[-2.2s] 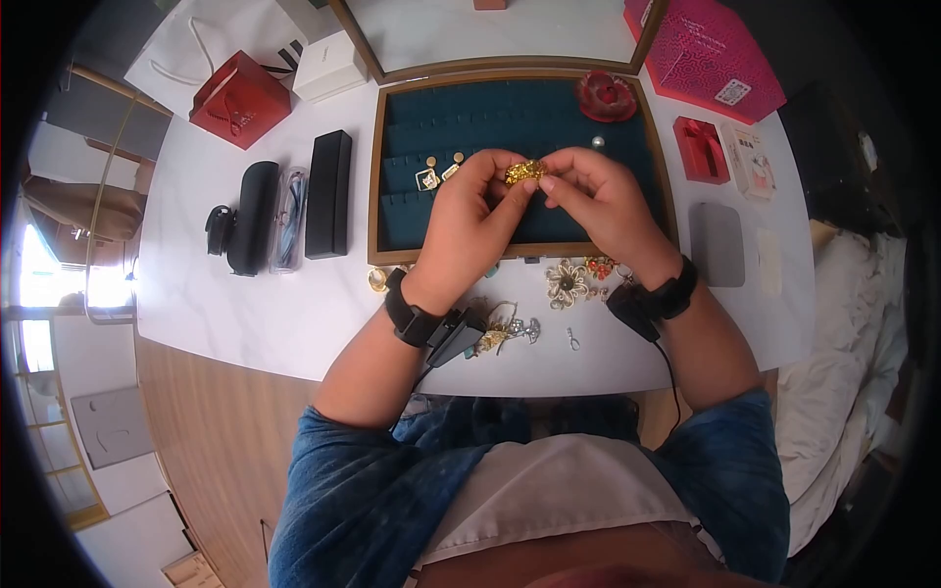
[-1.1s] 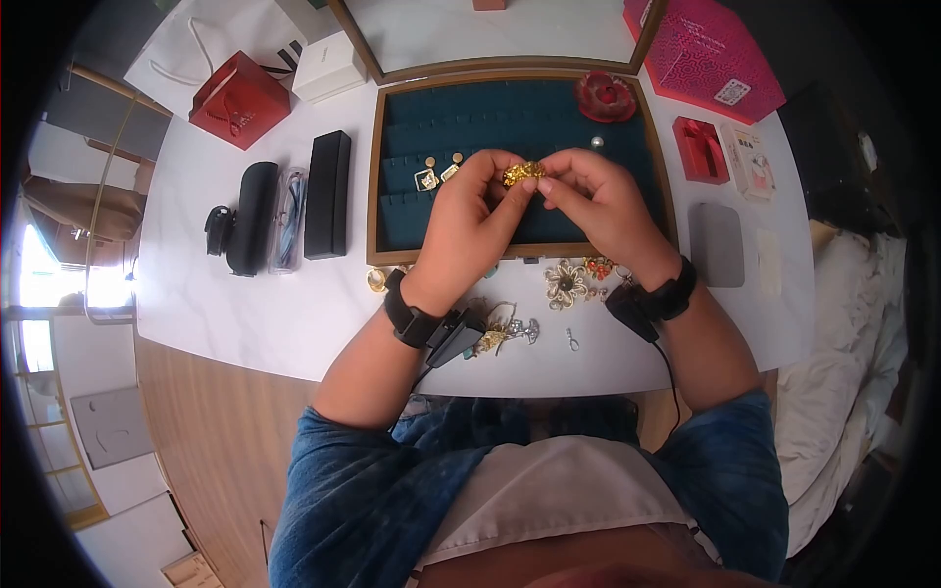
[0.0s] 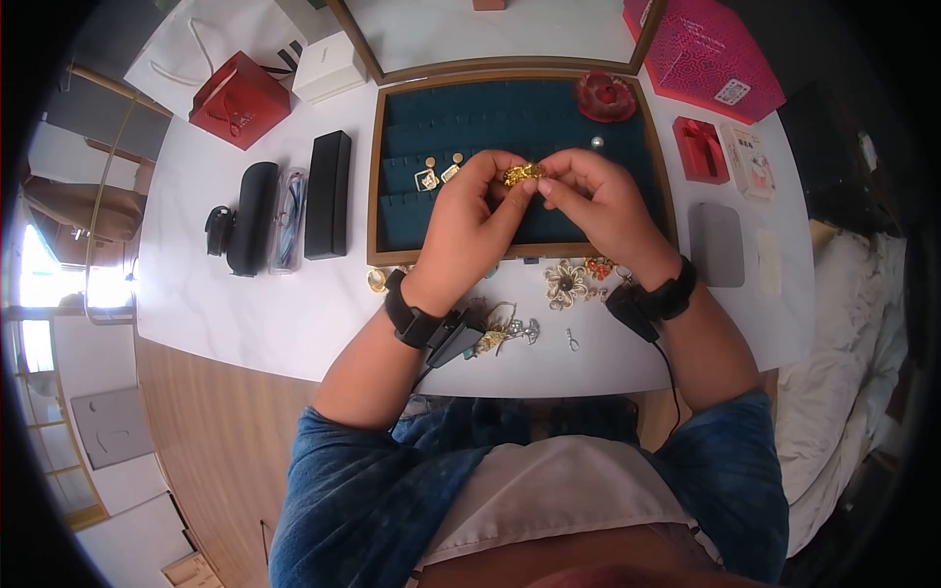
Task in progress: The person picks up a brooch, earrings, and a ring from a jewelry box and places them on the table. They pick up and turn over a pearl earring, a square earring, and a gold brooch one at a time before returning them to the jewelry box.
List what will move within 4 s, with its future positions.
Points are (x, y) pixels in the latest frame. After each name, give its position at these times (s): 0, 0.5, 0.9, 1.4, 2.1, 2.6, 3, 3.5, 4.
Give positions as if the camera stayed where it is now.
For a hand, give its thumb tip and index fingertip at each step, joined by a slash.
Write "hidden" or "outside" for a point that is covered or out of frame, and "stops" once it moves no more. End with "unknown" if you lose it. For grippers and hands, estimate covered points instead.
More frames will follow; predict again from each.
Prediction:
gold brooch: (522, 173) (522, 173) (521, 174) (520, 173) (512, 163) (508, 162) (509, 161) (452, 298) (506, 340)
left hand: (530, 185)/(526, 173) (526, 184)/(526, 172) (528, 183)/(528, 172) (533, 185)/(528, 171) (523, 171)/(515, 160) (522, 169)/(514, 160) (518, 167)/(511, 150) (455, 318)/(451, 283) (500, 349)/(523, 316)

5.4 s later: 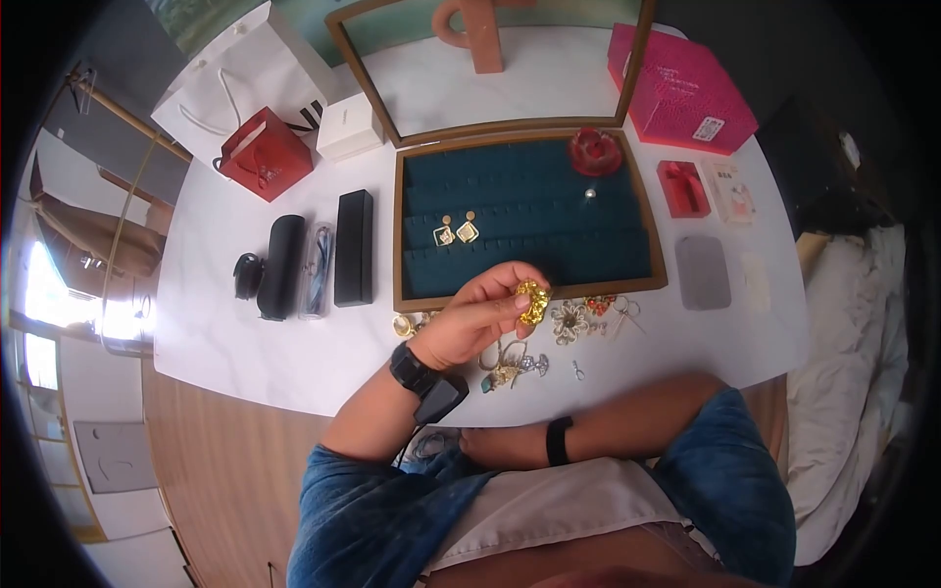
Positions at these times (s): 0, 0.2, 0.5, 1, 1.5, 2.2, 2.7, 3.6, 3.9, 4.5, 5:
left hand: (526, 297)/(545, 285) (524, 292)/(543, 280) (525, 288)/(543, 277) (534, 306)/(548, 293) (537, 310)/(552, 296) (530, 292)/(552, 294) (545, 329)/(556, 296) (543, 320)/(547, 314) (542, 313)/(545, 315) (540, 325)/(559, 294) (544, 316)/(561, 303)

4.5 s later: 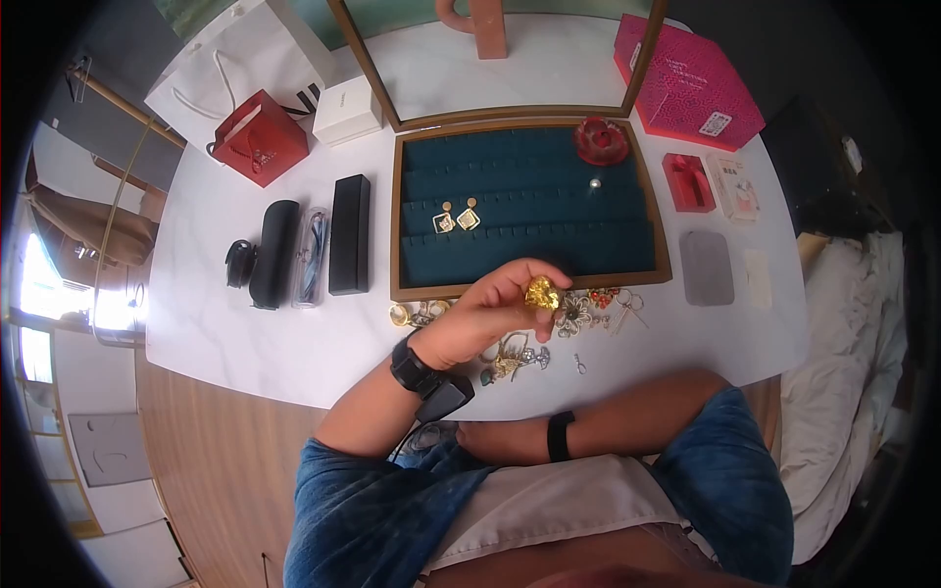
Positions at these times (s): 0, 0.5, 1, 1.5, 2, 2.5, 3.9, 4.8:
left hand: (545, 318)/(564, 286) (549, 309)/(566, 295) (545, 292)/(564, 297) (548, 314)/(567, 284) (533, 301)/(564, 280) (537, 302)/(562, 287) (536, 305)/(565, 291) (540, 292)/(559, 297)

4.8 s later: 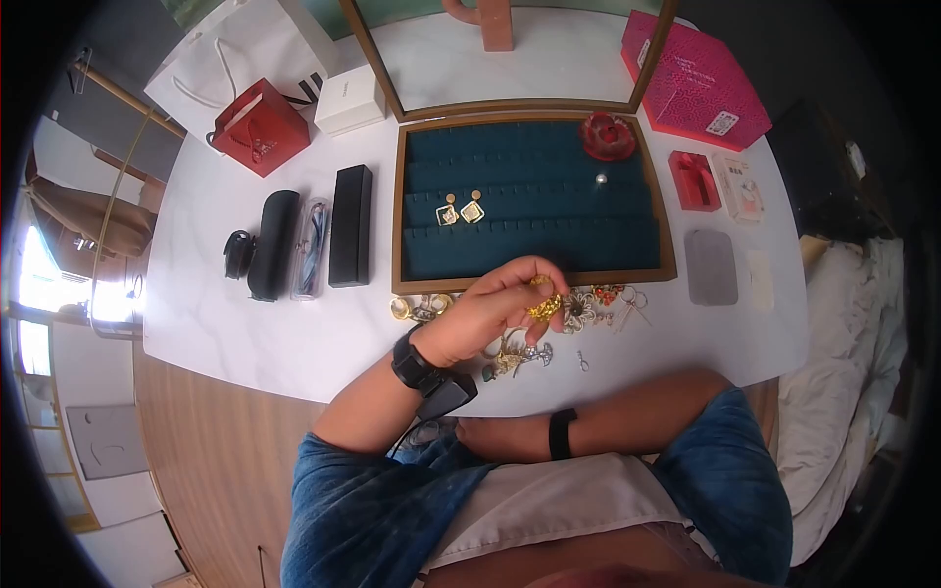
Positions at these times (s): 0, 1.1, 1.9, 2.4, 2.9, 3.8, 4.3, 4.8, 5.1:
gold brooch: (545, 303) (561, 337) (566, 352) (543, 270) (532, 131) (536, 154) stops
flower brooch with dark center: (578, 309) (578, 309) (578, 309) (578, 309) (578, 309) (578, 309) (578, 309) (584, 317) (581, 334)
left hand: (545, 288)/(564, 293) (555, 360)/(576, 328) (553, 368)/(577, 344) (538, 287)/(544, 252) (535, 145)/(523, 130) (533, 166)/(532, 141) (569, 227)/(590, 188) (587, 337)/(600, 308) (583, 351)/(597, 323)
right hand: (473, 433)/(479, 429) (471, 415)/(464, 407) (462, 412)/(461, 407) (451, 432)/(450, 421) (455, 440)/(453, 436) (470, 451)/(462, 443) (454, 446)/(453, 442) (448, 438)/(445, 432) (465, 448)/(453, 445)

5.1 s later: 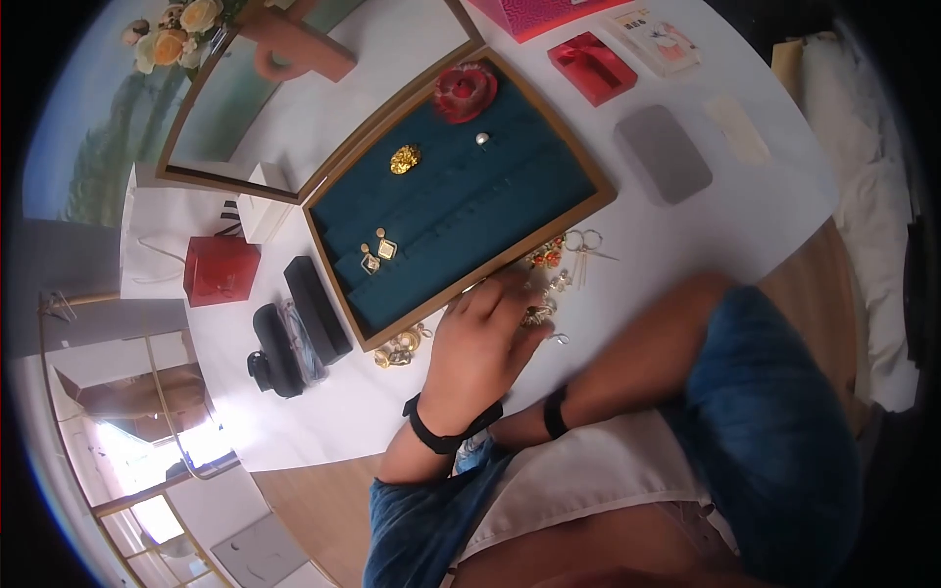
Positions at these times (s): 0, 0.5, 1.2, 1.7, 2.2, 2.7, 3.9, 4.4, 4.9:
flower brooch with dark center: (538, 310) (516, 307) (410, 253) (360, 190) (371, 201) (367, 202) hidden hidden hidden
left hand: (541, 331)/(535, 300) (507, 313)/(521, 296) (394, 261)/(389, 254) (352, 183)/(354, 181) (366, 187)/(363, 195) (361, 187)/(356, 201) (398, 169)/(376, 158) (418, 173)/(396, 148) (414, 178)/(401, 146)
right hand: (493, 450)/(487, 448) (493, 435)/(492, 429) (490, 429)/(492, 425) (506, 436)/(507, 430) (504, 436)/(505, 430) (507, 439)/(507, 432) (501, 434)/(501, 429) (508, 439)/(508, 432) (499, 440)/(499, 432)

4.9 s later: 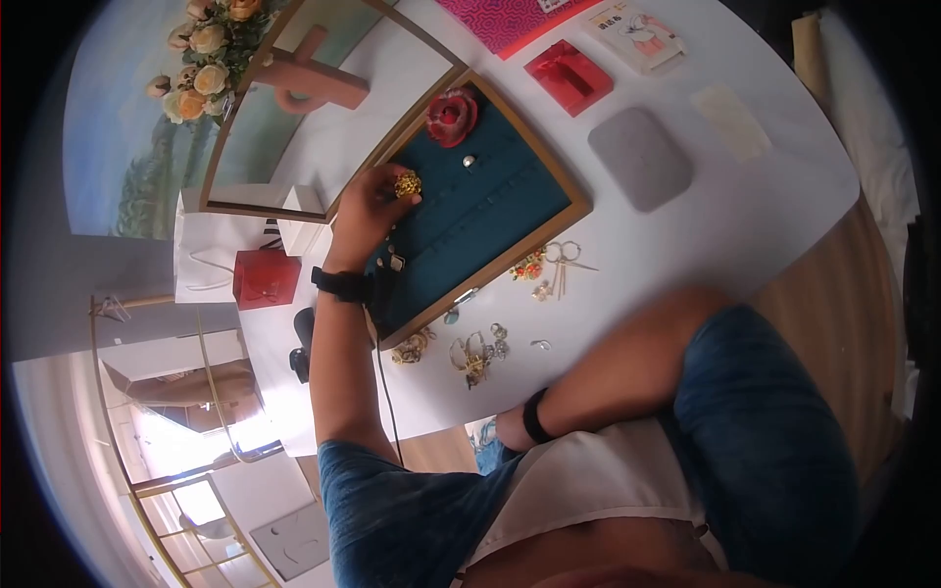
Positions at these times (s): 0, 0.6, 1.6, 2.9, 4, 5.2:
left hand: (415, 200)/(403, 173) (417, 206)/(402, 177) (438, 324)/(435, 304) (435, 328)/(434, 316) (418, 253)/(411, 243) (466, 387)/(457, 371)

